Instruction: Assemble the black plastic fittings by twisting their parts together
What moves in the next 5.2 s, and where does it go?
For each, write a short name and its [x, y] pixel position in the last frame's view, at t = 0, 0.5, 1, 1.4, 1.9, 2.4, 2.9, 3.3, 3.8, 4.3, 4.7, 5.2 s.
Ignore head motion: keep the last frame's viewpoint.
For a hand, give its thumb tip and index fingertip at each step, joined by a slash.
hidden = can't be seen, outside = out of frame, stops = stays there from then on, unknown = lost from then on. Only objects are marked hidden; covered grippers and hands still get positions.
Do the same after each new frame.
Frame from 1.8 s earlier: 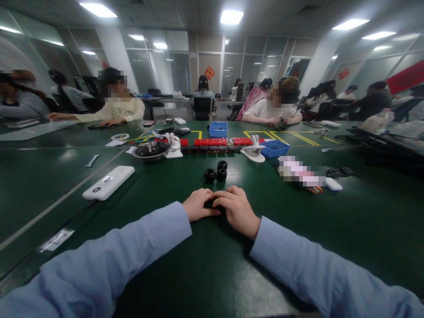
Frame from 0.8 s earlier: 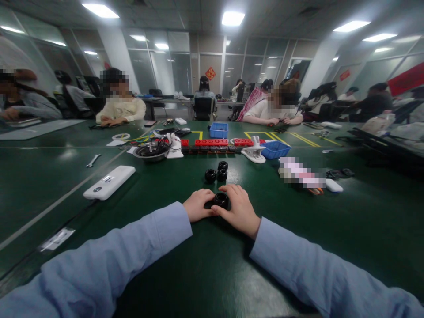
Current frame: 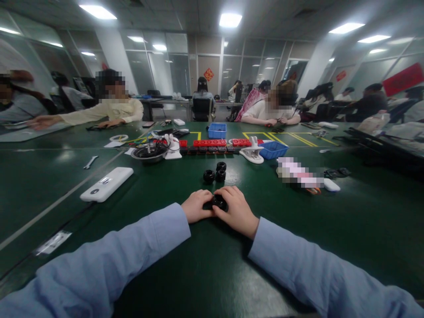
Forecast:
right hand: [215, 207]/[214, 196] [217, 209]/[210, 199] [223, 208]/[212, 207] [219, 206]/[215, 215] [221, 207]/[215, 217] [214, 203]/[219, 191] [211, 207]/[218, 193] [214, 206]/[216, 197] [218, 209]/[211, 200] [224, 207]/[210, 204] [222, 203]/[215, 211] [225, 197]/[219, 195]

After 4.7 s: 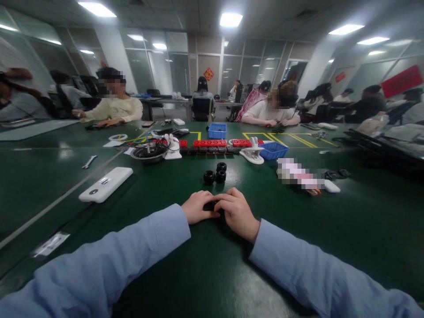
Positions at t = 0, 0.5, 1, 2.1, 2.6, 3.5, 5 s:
right hand: [222, 204]/[215, 213] [226, 198]/[220, 196] [215, 203]/[219, 192] [218, 209]/[213, 198] [225, 208]/[212, 205] [222, 199]/[221, 191] [218, 207]/[210, 199]

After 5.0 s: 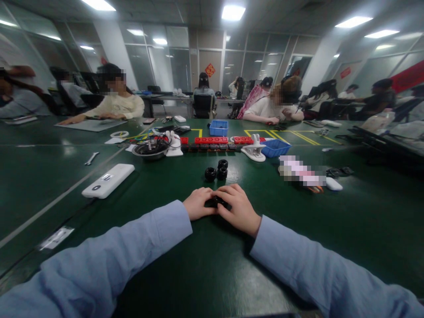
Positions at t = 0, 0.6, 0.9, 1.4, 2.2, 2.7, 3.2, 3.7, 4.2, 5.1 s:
right hand: [219, 204]/[211, 195] [225, 200]/[217, 209] [224, 201]/[219, 212] [223, 194]/[223, 187] [214, 206]/[221, 191] [218, 207]/[216, 196] [226, 206]/[213, 203] [221, 203]/[216, 212] [227, 199]/[217, 191] [217, 200]/[219, 190]

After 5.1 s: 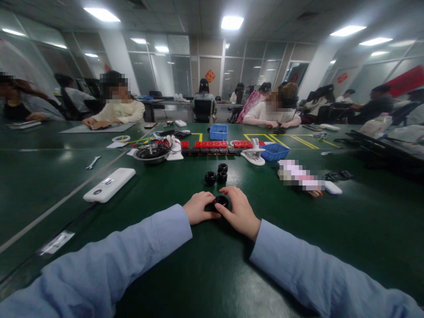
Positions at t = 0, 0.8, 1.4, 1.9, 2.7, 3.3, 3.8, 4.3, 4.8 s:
black plastic fitting: [219, 203] [218, 203] [218, 204] [216, 206] [211, 207] [216, 205] stops
right hand: [216, 204]/[219, 194] [215, 208]/[217, 197] [216, 208]/[215, 199] [223, 209]/[212, 203] [219, 207]/[217, 217] [229, 206]/[223, 214] [213, 210]/[218, 197] stops

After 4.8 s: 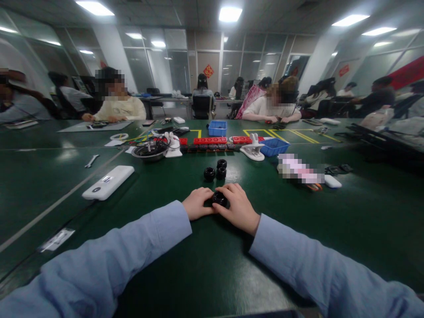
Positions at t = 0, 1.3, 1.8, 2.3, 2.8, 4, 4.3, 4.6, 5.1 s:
right hand: [215, 204]/[215, 191] [223, 202]/[212, 203] [224, 198]/[216, 205] [232, 201]/[220, 190] [212, 199]/[220, 181] [217, 203]/[210, 197] [220, 204]/[210, 200] [220, 201]/[216, 209] [221, 201]/[218, 212]

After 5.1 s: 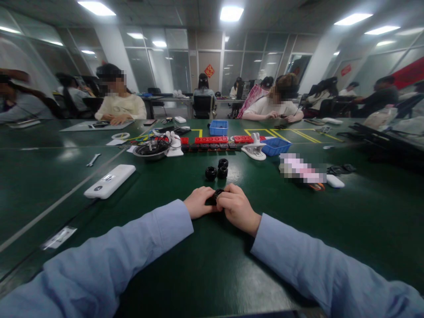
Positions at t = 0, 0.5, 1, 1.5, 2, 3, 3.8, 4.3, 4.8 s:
right hand: [223, 200]/[220, 211] [224, 195]/[222, 187] [212, 201]/[220, 187] [212, 201]/[223, 193] [213, 202]/[222, 195] [227, 197]/[216, 202] [235, 193]/[225, 188] [227, 185]/[224, 186] [214, 201]/[220, 191]

